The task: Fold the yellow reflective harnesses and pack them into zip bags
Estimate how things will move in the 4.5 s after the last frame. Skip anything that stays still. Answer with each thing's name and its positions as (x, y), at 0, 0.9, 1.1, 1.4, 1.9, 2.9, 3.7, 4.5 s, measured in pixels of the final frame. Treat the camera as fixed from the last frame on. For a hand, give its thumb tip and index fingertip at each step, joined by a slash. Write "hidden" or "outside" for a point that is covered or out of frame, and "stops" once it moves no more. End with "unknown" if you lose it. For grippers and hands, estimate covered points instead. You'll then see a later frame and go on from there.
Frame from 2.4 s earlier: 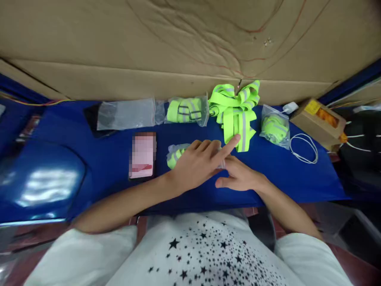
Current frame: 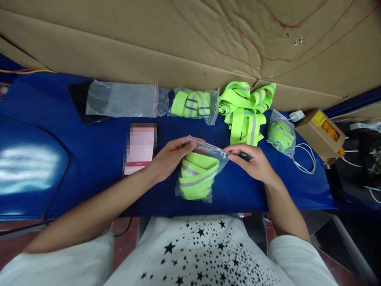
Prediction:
zip bag with folded yellow harness: (199, 172) (201, 174) (202, 172) (203, 172) (209, 177) (213, 190) (209, 203) (213, 213)
left hand: (201, 143)/(205, 144) (199, 141)/(204, 141) (197, 140)/(203, 139) (198, 140)/(204, 140) (201, 145)/(208, 145) (207, 158)/(214, 159) (209, 168)/(208, 171) (200, 174)/(207, 165)
right hand: (228, 158)/(223, 152) (230, 151)/(230, 149) (227, 148)/(226, 153) (226, 150)/(228, 153) (226, 150)/(228, 153) (220, 159)/(221, 162) (212, 170)/(211, 171) (218, 172)/(215, 171)

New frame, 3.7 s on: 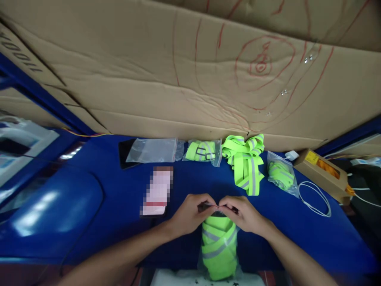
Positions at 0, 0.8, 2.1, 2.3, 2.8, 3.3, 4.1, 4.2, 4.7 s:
zip bag with folded yellow harness: (219, 245) (224, 262) (239, 236) (242, 214) (228, 202) (226, 201) (168, 152) (163, 150) (159, 157)
empty clear zip bag: (152, 151) (152, 151) (152, 151) (152, 151) (153, 156) (159, 153) (130, 133) (138, 136) (195, 173)
left hand: (217, 208)/(217, 212) (209, 214)/(215, 204) (151, 208)/(156, 199) (162, 174)/(168, 164) (165, 166)/(168, 153) (156, 156)/(159, 152) (137, 153)/(136, 145) (144, 156)/(143, 146) (197, 187)/(199, 184)
right hand: (220, 210)/(219, 211) (226, 212)/(223, 211) (260, 204)/(252, 195) (254, 178)/(248, 173) (238, 174)/(232, 171) (233, 177)/(231, 168) (176, 145)/(180, 145) (168, 146)/(170, 146) (215, 182)/(209, 178)

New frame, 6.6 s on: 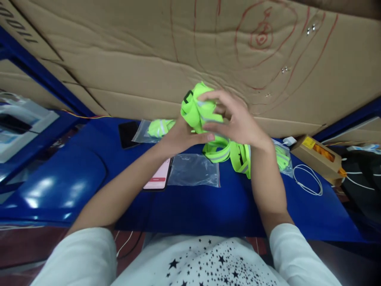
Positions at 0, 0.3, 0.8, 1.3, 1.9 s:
yellow reflective harness with black buckle: (204, 115) (213, 106) (212, 142) (211, 148) (212, 157)
left hand: (215, 137)/(210, 104) (192, 109)/(189, 94) (205, 104)/(206, 107) (215, 138)/(213, 79) (211, 119)/(208, 115)
right hand: (202, 123)/(199, 100) (241, 107)/(239, 81) (209, 134)/(199, 117) (216, 106)/(212, 95) (216, 128)/(211, 108)

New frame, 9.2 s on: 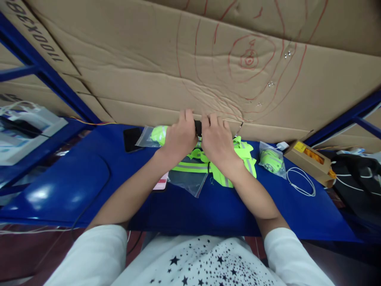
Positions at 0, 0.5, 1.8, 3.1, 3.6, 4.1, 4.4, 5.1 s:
yellow reflective harness with black buckle: (201, 161) (202, 162) (207, 149) (215, 147) (212, 152) (216, 152) (214, 150) (208, 140)
left hand: (190, 129)/(193, 114) (188, 129)/(192, 115) (209, 141)/(208, 93) (214, 124)/(212, 111) (206, 115)/(203, 130) (194, 110)/(195, 127) (198, 107)/(202, 119) (219, 127)/(218, 114)
right hand: (210, 127)/(205, 114) (213, 126)/(208, 119) (213, 126)/(205, 97) (223, 122)/(218, 101) (224, 110)/(218, 132) (244, 109)/(237, 130) (243, 106)/(230, 125) (212, 118)/(206, 102)

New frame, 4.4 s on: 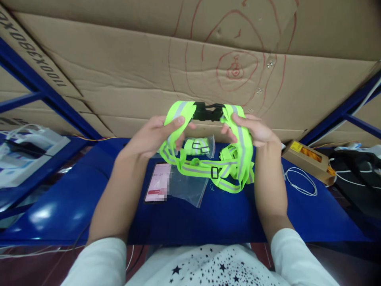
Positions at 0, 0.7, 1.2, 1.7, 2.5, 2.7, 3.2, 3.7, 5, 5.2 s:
yellow reflective harness with black buckle: (208, 157) (203, 148) (210, 151) (207, 150) (204, 149) (199, 150) (207, 149) stops
left hand: (189, 120)/(195, 129) (212, 136)/(210, 123) (220, 157)/(221, 141) (217, 156)/(219, 140) (211, 138)/(199, 103) (208, 137)/(193, 109) (209, 141)/(195, 108) (210, 133)/(209, 126) (219, 160)/(219, 147) (218, 157)/(220, 141)
right hand: (231, 115)/(222, 132) (203, 128)/(198, 113) (210, 118)/(225, 134) (212, 121)/(215, 130) (214, 121)/(201, 115) (204, 125)/(197, 106) (209, 123)/(214, 99) (200, 125)/(199, 107) (209, 117)/(214, 126) (211, 122)/(209, 124)

